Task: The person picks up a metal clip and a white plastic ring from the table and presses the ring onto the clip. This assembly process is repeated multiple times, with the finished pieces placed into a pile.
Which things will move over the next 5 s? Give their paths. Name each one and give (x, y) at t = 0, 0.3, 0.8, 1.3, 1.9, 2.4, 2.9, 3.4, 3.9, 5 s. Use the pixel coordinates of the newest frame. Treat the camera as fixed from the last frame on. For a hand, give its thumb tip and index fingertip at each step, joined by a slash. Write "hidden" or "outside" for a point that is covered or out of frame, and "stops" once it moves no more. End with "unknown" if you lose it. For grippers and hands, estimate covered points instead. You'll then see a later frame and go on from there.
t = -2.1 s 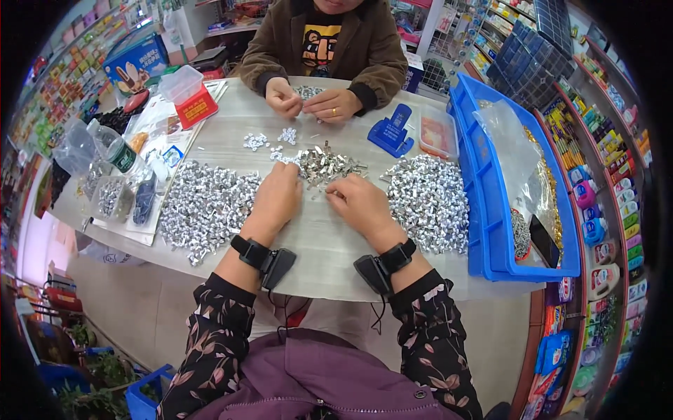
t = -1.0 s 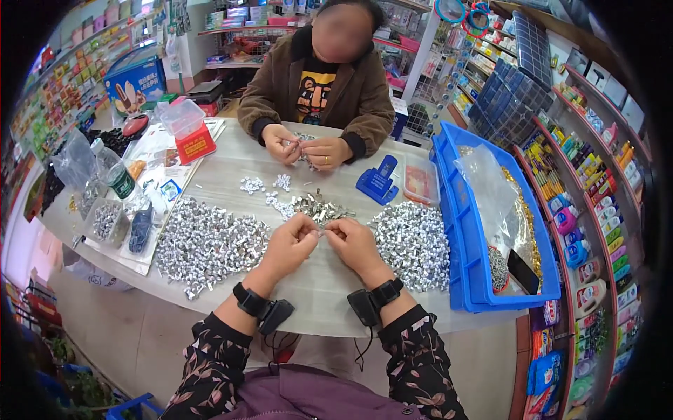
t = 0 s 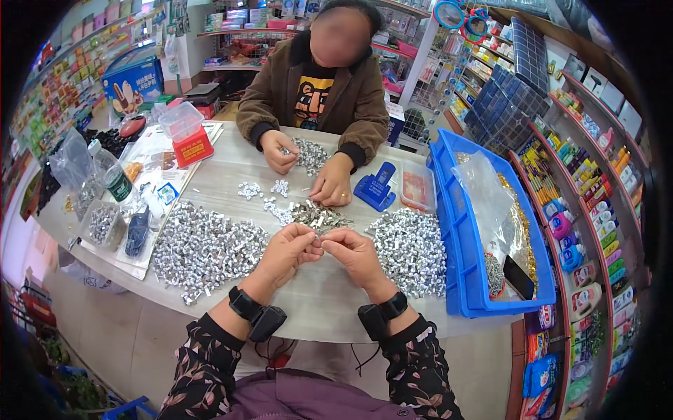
small metal clip: (319, 240) (317, 240) hidden hidden (241, 221) hidden hidden hidden hidden hidden
white plastic ring: (317, 239) (315, 239) hidden hidden (241, 221) hidden hidden hidden hidden hidden
left hand: (310, 232)/(313, 232) (309, 232)/(312, 233) (317, 238)/(316, 237) (320, 242)/(315, 239) (251, 224)/(244, 217) (290, 230)/(285, 229) (290, 234)/(285, 233) (309, 227)/(310, 233) (309, 229)/(311, 233) (318, 242)/(310, 240)
right hand: (326, 244)/(324, 238) (325, 242)/(322, 239) (324, 246)/(322, 238) (318, 248)/(317, 246) (335, 234)/(335, 225) (313, 255)/(314, 247) (320, 255)/(323, 247) (331, 242)/(328, 237) (326, 245)/(325, 239) (317, 248)/(315, 245)

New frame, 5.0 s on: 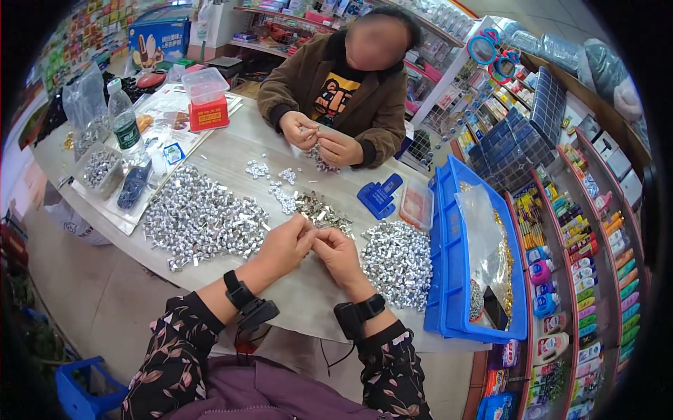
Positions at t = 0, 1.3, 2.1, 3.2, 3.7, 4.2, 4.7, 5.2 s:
left hand: (316, 235)/(308, 231) (294, 214)/(288, 210) (310, 222)/(311, 224) (318, 237)/(313, 237) (282, 214)/(279, 205) (289, 213)/(284, 208) (291, 211)/(285, 207) (308, 217)/(302, 218)
right hand: (312, 241)/(311, 238) (319, 241)/(322, 238) (320, 244)/(320, 241) (315, 245)/(313, 240) (321, 244)/(326, 238) (316, 246)/(319, 242) (319, 247)/(322, 244) (324, 239)/(324, 235)

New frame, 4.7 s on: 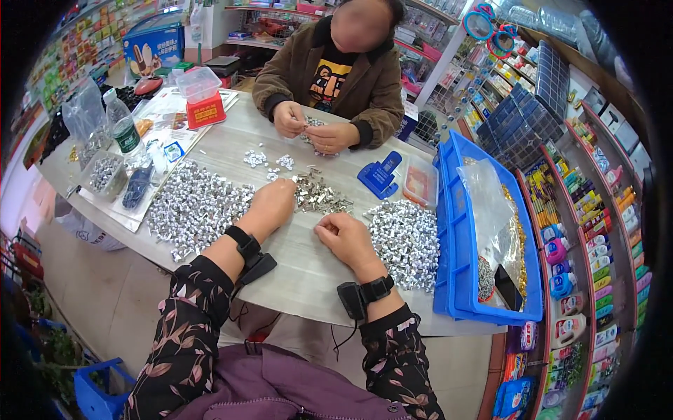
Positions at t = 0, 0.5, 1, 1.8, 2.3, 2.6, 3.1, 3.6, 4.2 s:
left hand: (292, 196)/(287, 193) (307, 201)/(301, 202) (309, 209)/(309, 212) (315, 214)/(315, 217) (313, 217)/(314, 218) (308, 206)/(313, 210) (286, 202)/(284, 195) stops
right hand: (321, 230)/(325, 227) (325, 222)/(325, 218) (322, 225)/(321, 221) (322, 225)/(321, 222) (318, 225)/(319, 223) (319, 219)/(319, 216) (360, 215)/(363, 212) (336, 226)/(341, 218) (338, 226)/(343, 224)

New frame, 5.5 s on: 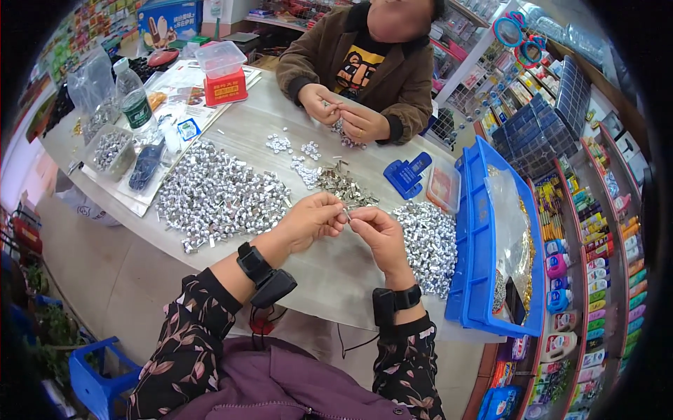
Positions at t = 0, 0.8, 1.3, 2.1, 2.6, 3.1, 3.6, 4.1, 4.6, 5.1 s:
small metal clip: (347, 214) (341, 218) (333, 227) (320, 241) hidden hidden hidden hidden hidden hidden
left hand: (340, 206)/(343, 209) (346, 220)/(340, 213) (346, 219)/(336, 215) (311, 185)/(307, 181) (335, 212)/(333, 212) (337, 218)/(335, 218) (327, 205)/(328, 206) (329, 206)/(331, 206) (328, 208)/(322, 207) (303, 183)/(301, 177)
right hand: (355, 223)/(353, 218) (346, 226)/(344, 221) (340, 223)/(338, 221) (334, 242)/(335, 237) (357, 220)/(360, 219) (364, 217)/(367, 218) (339, 223)/(336, 218) (339, 221)/(338, 217) (332, 227)/(332, 223) (345, 220)/(344, 210)

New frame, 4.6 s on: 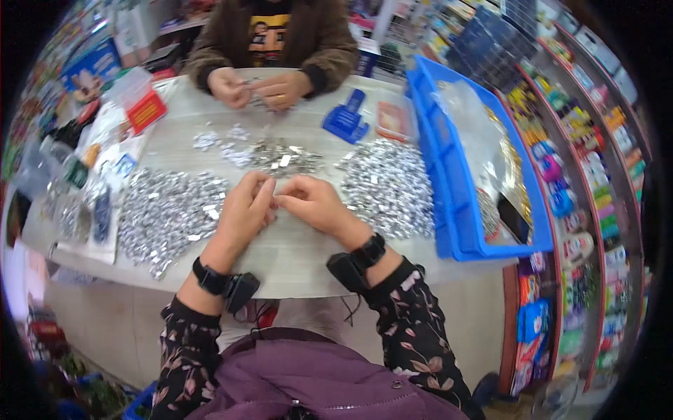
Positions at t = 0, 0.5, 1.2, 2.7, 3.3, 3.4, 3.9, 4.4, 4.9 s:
small metal clip: hidden hidden (270, 179) (279, 186) (285, 180) hidden hidden hidden hidden
small metal clip: hidden hidden hidden hidden hidden hidden (265, 182) (272, 182) (279, 181)
left hand: (271, 184)/(267, 184) (244, 168)/(240, 163) (250, 168)/(243, 164) (272, 173)/(273, 179) (290, 185)/(284, 182) (289, 185)/(283, 181) (241, 168)/(240, 165) (252, 172)/(250, 170) (271, 171)/(267, 173)
right hand: (283, 201)/(282, 197) (295, 189)/(291, 179) (277, 194)/(278, 186) (287, 189)/(285, 185) (292, 193)/(290, 187) (294, 191)/(293, 187) (277, 195)/(276, 186) (277, 195)/(279, 189) (294, 181)/(291, 178)

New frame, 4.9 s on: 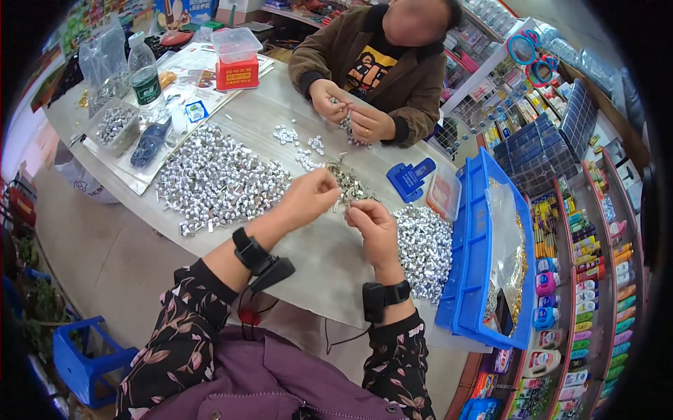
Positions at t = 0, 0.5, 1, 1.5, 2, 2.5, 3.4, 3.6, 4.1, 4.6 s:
small metal clip: (348, 206) (347, 206) (331, 213) (315, 219) (300, 225) stops
small metal clip: hidden hidden hidden hidden hidden (331, 216) (341, 198) (338, 200) (348, 201) hidden
left hand: (336, 192)/(330, 191) (345, 196)/(346, 199) (347, 202)/(345, 204) (309, 175)/(307, 173) (306, 175)/(303, 174) (302, 180)/(302, 177) (339, 194)/(338, 196) (335, 191)/(337, 191) (345, 197)/(345, 197) (333, 185)/(330, 181)
right hand: (352, 211)/(350, 206) (353, 214)/(351, 207) (349, 210)/(347, 207) (317, 226)/(318, 217) (331, 209)/(335, 202) (337, 209)/(340, 207) (344, 209)/(345, 206) (345, 211)/(343, 205) (350, 208)/(349, 205) (336, 221)/(336, 218)

